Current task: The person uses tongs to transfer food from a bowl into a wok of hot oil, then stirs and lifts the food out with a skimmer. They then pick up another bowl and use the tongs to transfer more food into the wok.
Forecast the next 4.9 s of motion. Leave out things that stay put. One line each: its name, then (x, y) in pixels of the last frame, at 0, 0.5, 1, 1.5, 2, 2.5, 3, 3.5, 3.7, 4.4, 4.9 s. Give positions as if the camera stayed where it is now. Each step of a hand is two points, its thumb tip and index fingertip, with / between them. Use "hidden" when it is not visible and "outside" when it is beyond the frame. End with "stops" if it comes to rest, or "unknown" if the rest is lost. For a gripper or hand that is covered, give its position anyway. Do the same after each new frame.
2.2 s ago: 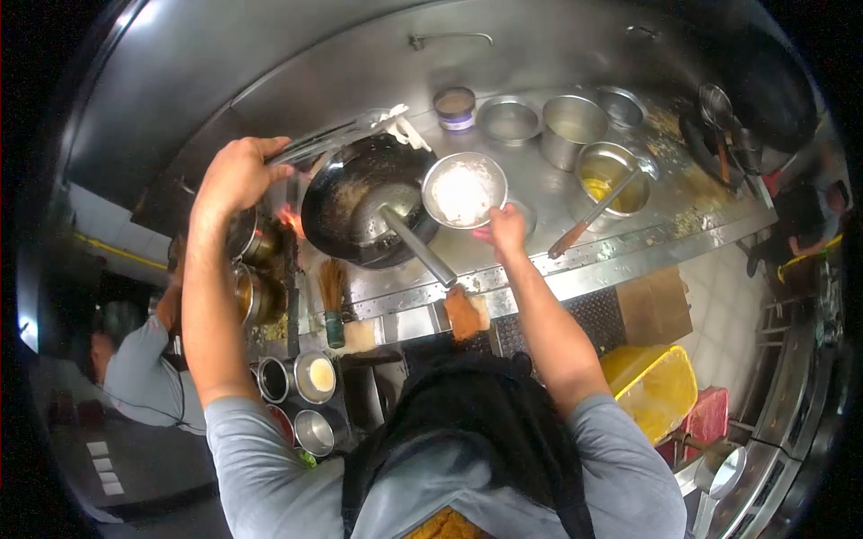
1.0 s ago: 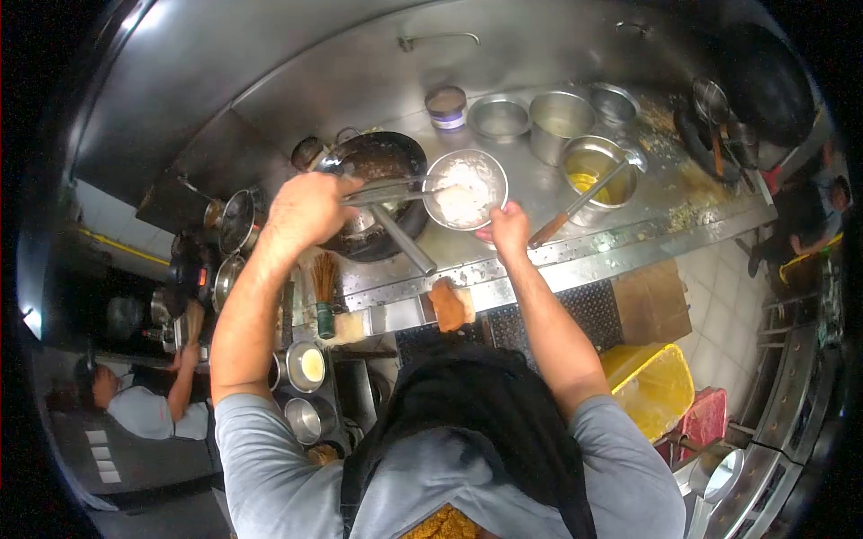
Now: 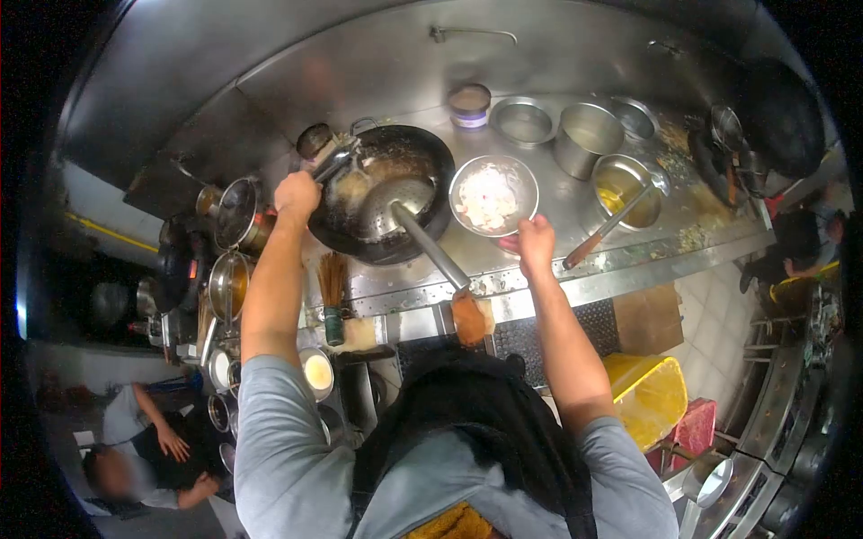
metal tongs: (334, 162) (463, 217) (377, 156) (364, 148) (459, 210) (368, 151) (323, 173) (429, 217) (414, 210) (280, 181) (305, 192)
small steel bowl: (494, 195) (493, 199) (478, 196) (491, 196) (493, 194) (467, 190) (480, 193) (480, 197) (480, 199) (427, 169) (474, 188)
battered food strips: (488, 197) (479, 194) (470, 194) (485, 198) (482, 193) (461, 189) (477, 194) (471, 195) (470, 196) (429, 170) (471, 187)
left hand: (319, 183)/(308, 178) (424, 231)/(425, 205) (334, 184)/(333, 155) (346, 171)/(338, 161) (420, 219)/(423, 194) (319, 179)/(318, 149) (310, 198)/(297, 193) (392, 228)/(395, 206) (375, 224)/(380, 201) (251, 214)/(243, 192) (286, 228)/(275, 210)
right hand: (520, 216)/(515, 212) (522, 220)/(519, 218) (505, 211)/(503, 210) (517, 217)/(514, 212) (522, 213)/(518, 210) (495, 205)/(493, 201) (508, 213)/(505, 208) (511, 214)/(510, 215) (509, 216)/(507, 215) (456, 181)/(455, 181) (504, 206)/(499, 204)

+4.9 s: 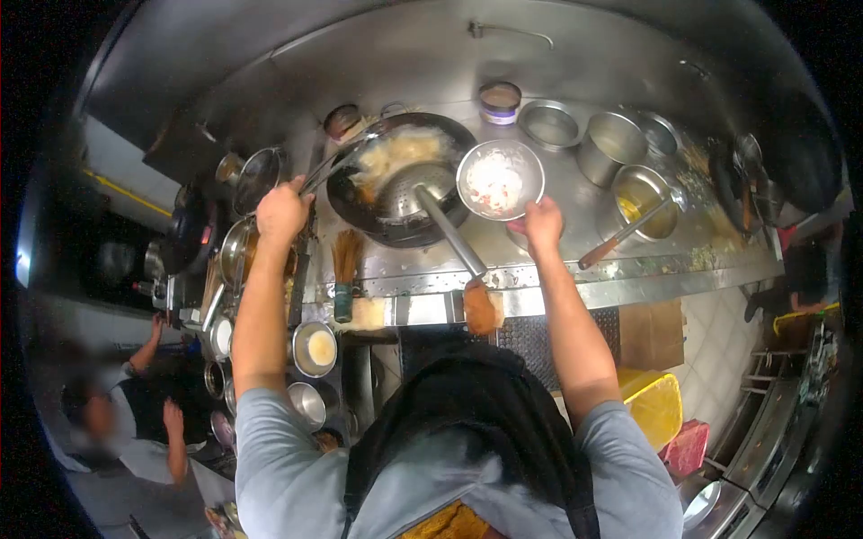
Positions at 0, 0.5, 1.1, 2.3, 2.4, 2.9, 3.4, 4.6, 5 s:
metal tongs: (334, 163) (465, 208) (351, 141) (429, 194) (420, 183) (373, 176) (336, 162) (483, 363) (376, 338)
small steel bowl: (500, 179) (503, 184) (470, 163) (486, 162) (485, 161) (439, 135) (495, 131) (600, 536) (600, 536)
battered food strips: (495, 181) (493, 183) (467, 167) (393, 155) stops
left hand: (312, 196)/(303, 178) (433, 221)/(436, 197) (311, 169)/(311, 144) (397, 214)/(397, 186) (390, 211)/(390, 183) (337, 196)/(339, 173) (315, 185)/(310, 168) (492, 419)/(488, 415) (390, 341)/(396, 349)
right hand: (528, 200)/(523, 197) (534, 206)/(532, 206) (495, 179)/(494, 179) (521, 177)/(521, 184) (518, 176)/(520, 182) (467, 137)/(474, 140) (513, 146)/(517, 152) (606, 484)/(610, 479) (409, 394)/(415, 395)

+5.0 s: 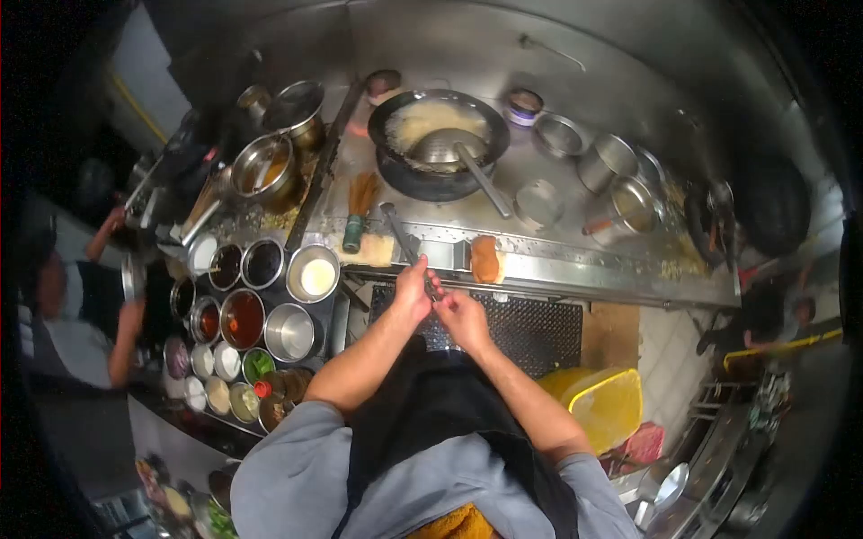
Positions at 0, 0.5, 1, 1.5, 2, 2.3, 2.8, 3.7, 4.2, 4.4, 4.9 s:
metal tongs: (409, 249) (389, 228) (379, 255) (382, 251) (384, 246) stops
large perforated steel skimmer: (450, 150) (450, 150) (450, 150) (450, 150) (450, 150) (450, 150) (450, 150) (450, 150) (450, 150) (440, 151) (429, 134)
long ladle with wooden handle: (620, 220) (620, 220) (620, 220) (620, 220) (620, 220) (620, 220) (620, 220) (620, 220) (635, 220) (635, 205) (537, 177)
left hand: (424, 253)/(427, 263) (400, 248)/(384, 250) (385, 285)/(377, 278) (467, 449)/(468, 448) (488, 447)/(491, 446) (480, 444)/(483, 445) (479, 429)/(478, 432) (459, 337)/(455, 339) (524, 205)/(499, 182) (494, 191)/(475, 176) (419, 152)/(409, 137)
right hand: (438, 303)/(442, 306) (473, 270)/(470, 267) (554, 334)/(557, 334) (499, 270)/(503, 274) (468, 279)/(473, 282) (485, 281)/(490, 285) (514, 291)/(519, 296) (609, 255)/(594, 258) (606, 223)/(604, 222) (610, 238)/(608, 235) (547, 215)/(542, 211)

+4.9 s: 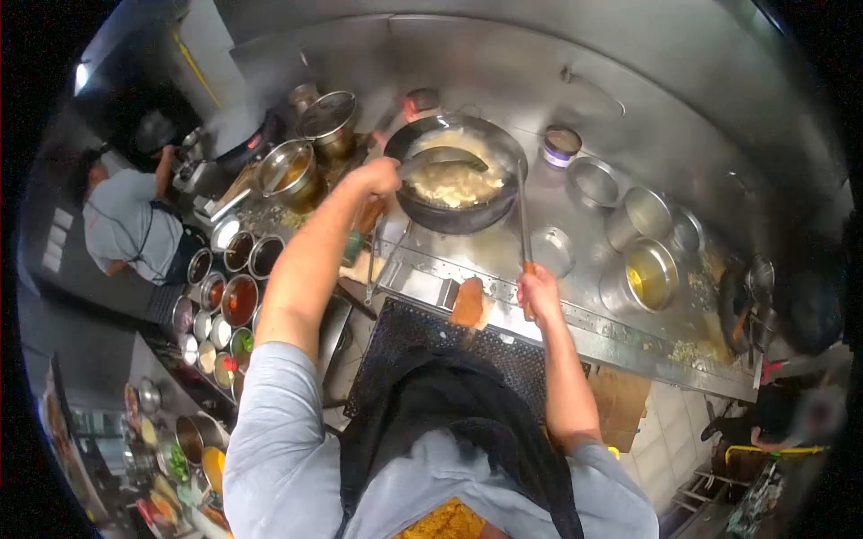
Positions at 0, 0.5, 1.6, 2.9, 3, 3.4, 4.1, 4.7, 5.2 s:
large perforated steel skimmer: (442, 163) (443, 151) (453, 173) (434, 155) (433, 156) (432, 157) (221, 466) outside (244, 318)
long ladle with wooden handle: (525, 229) (494, 213) (473, 204) (484, 195) (480, 190) (472, 169) (279, 417) (261, 492) (432, 281)
batch of pale fried food chunks: (450, 189) (450, 189) (452, 181) (430, 151) (429, 159) (426, 153) (220, 446) (268, 532) (268, 532)
left hand: (399, 186)/(398, 169) (360, 169)/(367, 164) (386, 208)/(390, 213) (386, 223)/(384, 224) (389, 220)/(388, 221) (409, 212)/(409, 217) outside/(319, 532) outside (337, 458)/(309, 437)
right hand: (525, 274)/(522, 267) (494, 255)/(492, 250) (471, 265)/(469, 260) (474, 268)/(475, 255) (476, 262)/(476, 252) (484, 229)/(484, 212) (381, 442)/(355, 423) (336, 494)/(314, 488) (495, 376)/(485, 348)

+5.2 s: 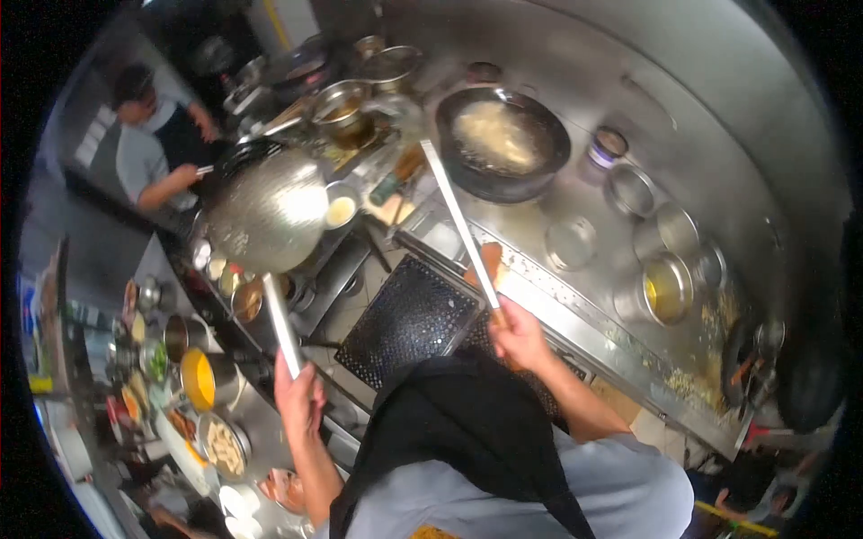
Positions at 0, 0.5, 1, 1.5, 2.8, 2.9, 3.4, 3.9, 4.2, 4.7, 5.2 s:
large perforated steel skimmer: (267, 210) (581, 227) stops
long ladle with wooden handle: (456, 216) (666, 311) (656, 297) (587, 232) (535, 197) (526, 194) (538, 203) (542, 203) (536, 182) (515, 162) (526, 169)
wire mesh strainer: (392, 63) (392, 63) (392, 63) (389, 64) (479, 120) (473, 113) (477, 115) (489, 99) (472, 106) (488, 134) (472, 111)
battered food strips: (496, 135) (496, 135) (496, 135) (496, 135) (499, 125) (493, 124) (493, 129) (503, 140) (503, 140) (501, 136) (478, 122)
left hand: (313, 366)/(293, 341) (528, 287)/(529, 279) (482, 244)/(487, 236) (350, 107)/(347, 109) (393, 167)/(397, 152) (391, 166)/(395, 148) (396, 165)/(403, 150) (392, 149)/(399, 138) (399, 132)/(408, 122) (405, 155)/(414, 150) (385, 152)/(393, 140)
right hand: (494, 326)/(490, 296) (620, 367)/(632, 353) (601, 346)/(605, 341) (534, 289)/(539, 286) (508, 265)/(510, 250) (504, 260)/(504, 245) (505, 270)/(510, 251) (504, 273)/(508, 259) (513, 232)/(515, 226) (503, 203)/(501, 202) (500, 227)/(506, 215)

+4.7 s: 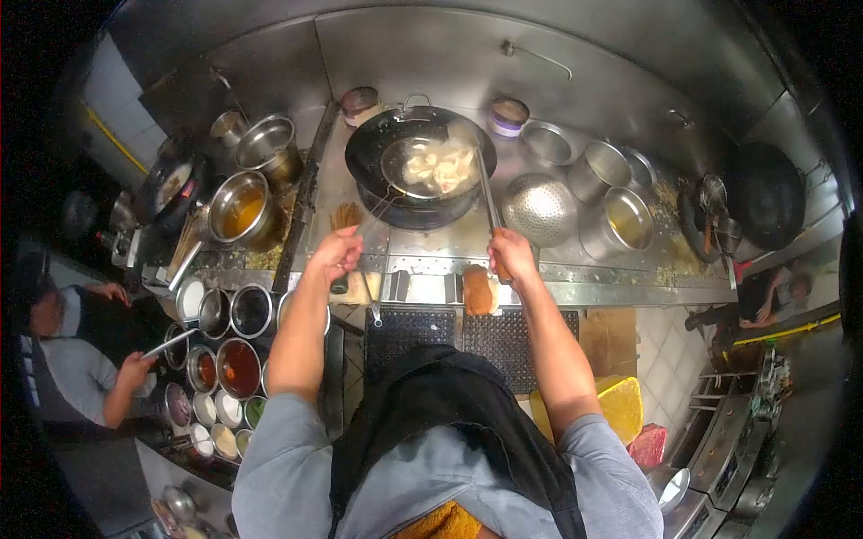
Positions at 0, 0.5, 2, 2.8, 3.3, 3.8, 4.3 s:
large perforated steel skimmer: (539, 210) (539, 210) (539, 210) (541, 213) (490, 104) (440, 152) (431, 177)
long ladle with wooden handle: (487, 195) (514, 203) (638, 242) (627, 238) stops
wire mesh strainer: (415, 167) (393, 152) (414, 124) (347, 72) (334, 66) (253, 140) (251, 135)
battered food strips: (438, 166) (406, 162) (442, 165) (442, 165) (442, 165) (442, 165) hidden
left hand: (361, 237)/(359, 223) (339, 244)/(336, 226) (383, 248)/(369, 231) (315, 162)/(313, 149) (298, 158)/(295, 142) (245, 220)/(248, 211) (293, 253)/(294, 245)
right hand: (493, 240)/(489, 239) (516, 268)/(511, 253) (614, 278)/(627, 268) (530, 287)/(530, 283) (532, 210)/(540, 176) (501, 177)/(488, 156) (491, 230)/(481, 202)

